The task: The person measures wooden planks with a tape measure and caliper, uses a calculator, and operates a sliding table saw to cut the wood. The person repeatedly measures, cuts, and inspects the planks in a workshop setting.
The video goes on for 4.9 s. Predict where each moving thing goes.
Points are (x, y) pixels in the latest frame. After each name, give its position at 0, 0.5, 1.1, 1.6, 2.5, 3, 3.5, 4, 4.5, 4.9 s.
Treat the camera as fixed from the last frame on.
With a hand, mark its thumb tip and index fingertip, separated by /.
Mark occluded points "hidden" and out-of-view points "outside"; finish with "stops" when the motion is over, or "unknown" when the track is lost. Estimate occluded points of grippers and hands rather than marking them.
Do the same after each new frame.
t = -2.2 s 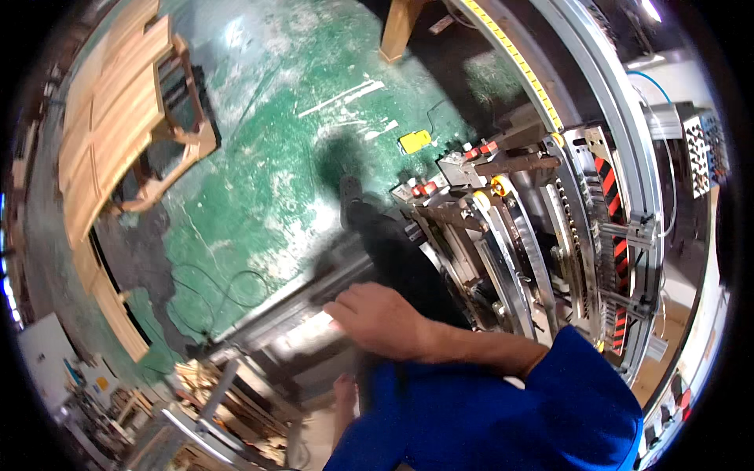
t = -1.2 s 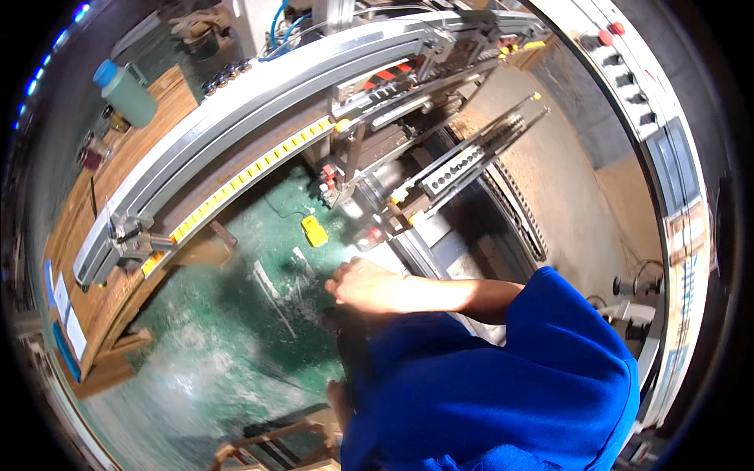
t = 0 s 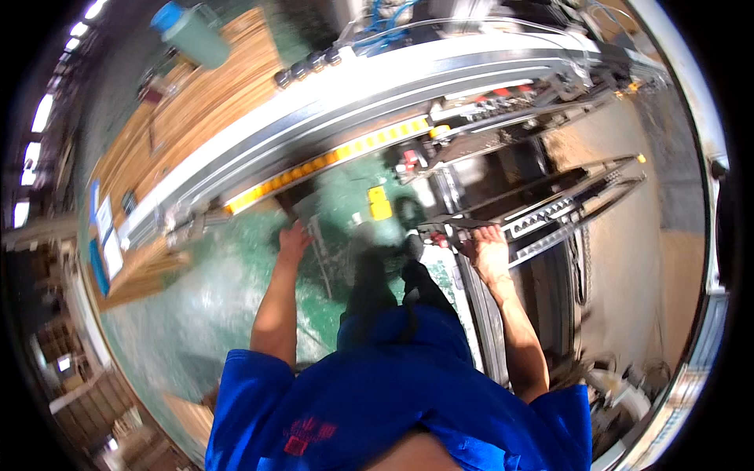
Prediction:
left hand: (297, 221)/(297, 222) (278, 201)/(281, 200) (313, 265)/(309, 258) (327, 266)/(328, 267) (383, 387)/(386, 387) (353, 423)/(353, 424) (313, 461)/(313, 458) (298, 466)/(298, 464) (278, 449)/(279, 448) (281, 413)/(280, 414)
right hand: (469, 244)/(474, 236) (472, 253)/(471, 238) (473, 257)/(475, 247) (465, 252)/(469, 246) (448, 246)/(450, 230) (335, 315)/(331, 306) (252, 430)/(250, 427) (282, 455)/(281, 454) (297, 432)/(295, 427) (360, 367)/(359, 362)

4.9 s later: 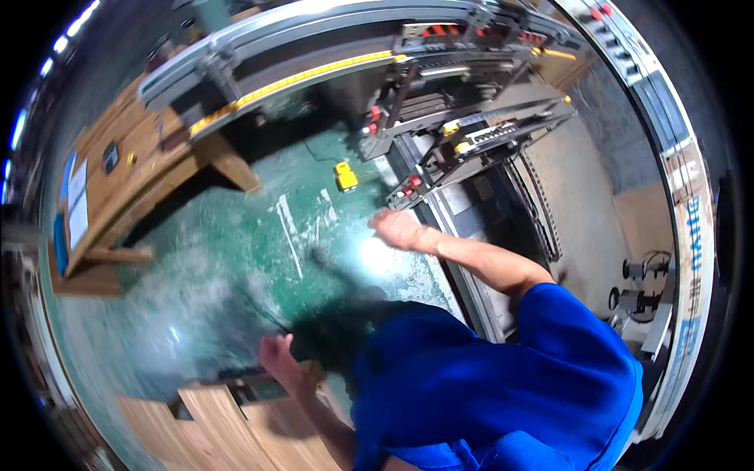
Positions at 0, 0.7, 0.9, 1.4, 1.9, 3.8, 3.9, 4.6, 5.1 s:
left hand: (268, 334)/(267, 335) (317, 114)/(315, 112) (318, 107)/(317, 103) (329, 121)/(326, 118) (345, 104)/(342, 102) (405, 77)/(399, 67) (406, 74)/(400, 64) (364, 168)/(369, 164) (373, 153)/(373, 151)
right hand: (373, 232)/(371, 226) (438, 137)/(439, 131) (438, 138)/(438, 129) (440, 147)/(440, 136) (447, 157)/(447, 147) (436, 63)/(440, 60) (436, 64)/(440, 60) (473, 111)/(479, 110) (470, 159)/(477, 150)

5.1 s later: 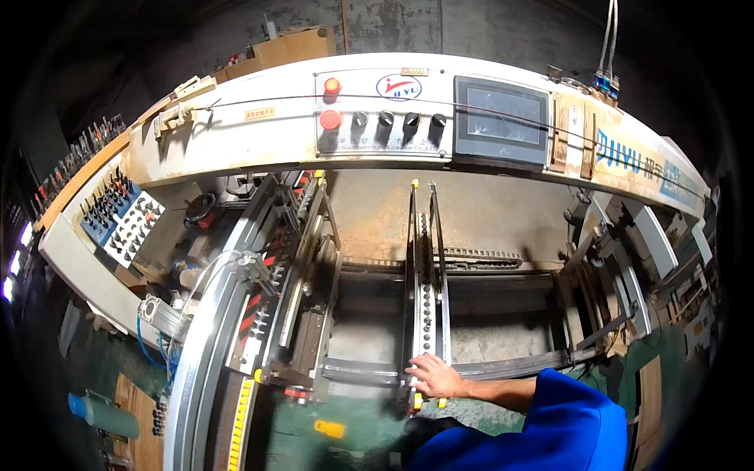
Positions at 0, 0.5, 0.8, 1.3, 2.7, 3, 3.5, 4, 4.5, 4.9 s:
left hand: (347, 432)/(344, 428) outside outside outside outside outside outside unknown
right hand: (415, 385)/(410, 369) (408, 376)/(402, 367) (400, 367)/(395, 355) (390, 333)/(380, 322) unknown

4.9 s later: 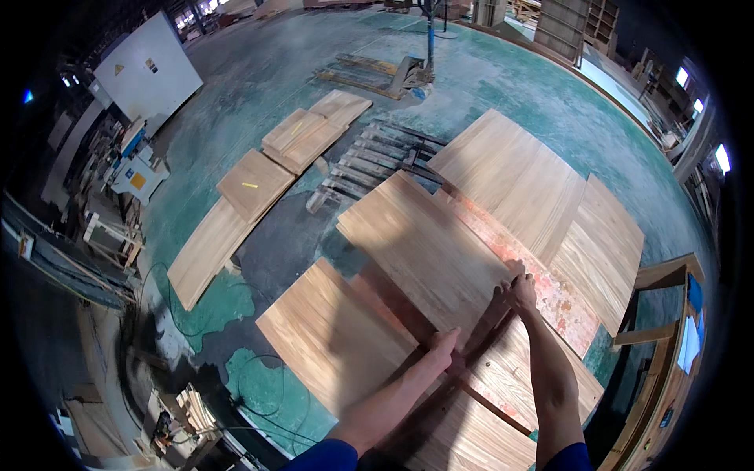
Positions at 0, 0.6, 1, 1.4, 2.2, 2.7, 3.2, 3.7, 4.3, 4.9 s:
light wooden panel: (424, 253) (451, 301) (509, 469) hidden hidden hidden hidden hidden hidden hidden
left hand: (455, 325)/(448, 334) (461, 371)/(461, 371) (445, 415)/(441, 419) outside unknown
right hand: (501, 285)/(517, 276) (514, 348)/(504, 345) outside outside unknown

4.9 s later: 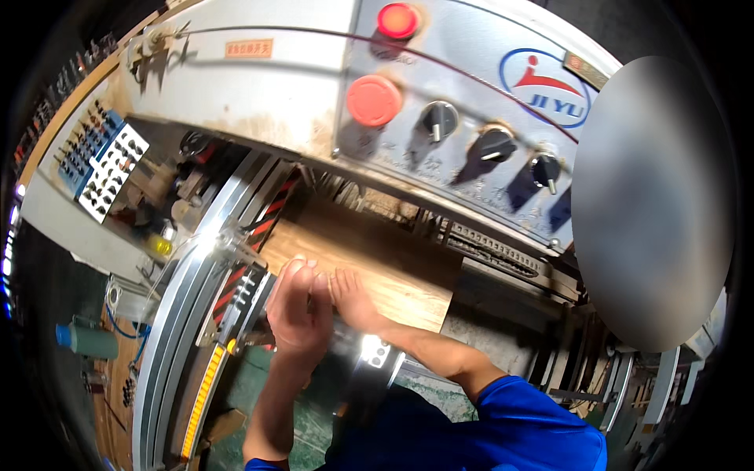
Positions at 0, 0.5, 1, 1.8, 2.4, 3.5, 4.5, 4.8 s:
light wooden panel: (365, 261) (339, 258) (348, 259) (343, 261) (330, 368) outside hidden hidden
steel vernier caliper: hidden hidden hidden hidden hidden outside (123, 449) hidden
left hand: (320, 278)/(313, 268) (614, 193)/(579, 171) (589, 207)/(563, 202) (440, 256)/(416, 233) (300, 385)/(303, 370) unknown
right hand: (341, 299)/(335, 274) (348, 297)/(341, 273) (349, 296)/(341, 274) (347, 300)/(339, 274) (357, 408)/(343, 374) outside (139, 440)/(145, 441) unknown

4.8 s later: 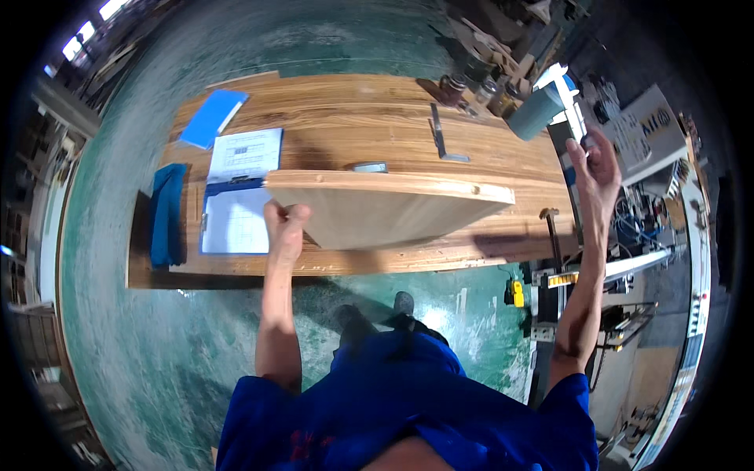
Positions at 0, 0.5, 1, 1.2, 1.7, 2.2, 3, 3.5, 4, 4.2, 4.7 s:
light wooden panel: (383, 210) (349, 212) (345, 220) (338, 222) (347, 222) (343, 229) (351, 227) (379, 214) (378, 214) (377, 215) (370, 206)
steel vernier caliper: (574, 112) (316, 123) (306, 131) (298, 140) (292, 146) (291, 150) (288, 154) (534, 132) (525, 164) (524, 164) (530, 163)
left hand: (299, 210)/(294, 188) (295, 175)/(276, 148) (294, 179)/(271, 143) (293, 182)/(275, 145) (298, 183)/(277, 150) (292, 184)/(269, 146) (294, 185)/(273, 152) (284, 180)/(249, 152) (276, 180)/(245, 153) stops
right hand: (568, 146)/(578, 133) (382, 148)/(373, 107) (370, 150)/(366, 117) (365, 156)/(361, 122) (368, 158)/(353, 122) (365, 161)/(358, 131) (339, 154)/(369, 151) (560, 153)/(562, 149) (541, 177)/(544, 164) (539, 176)/(543, 163) (541, 171)/(543, 164)

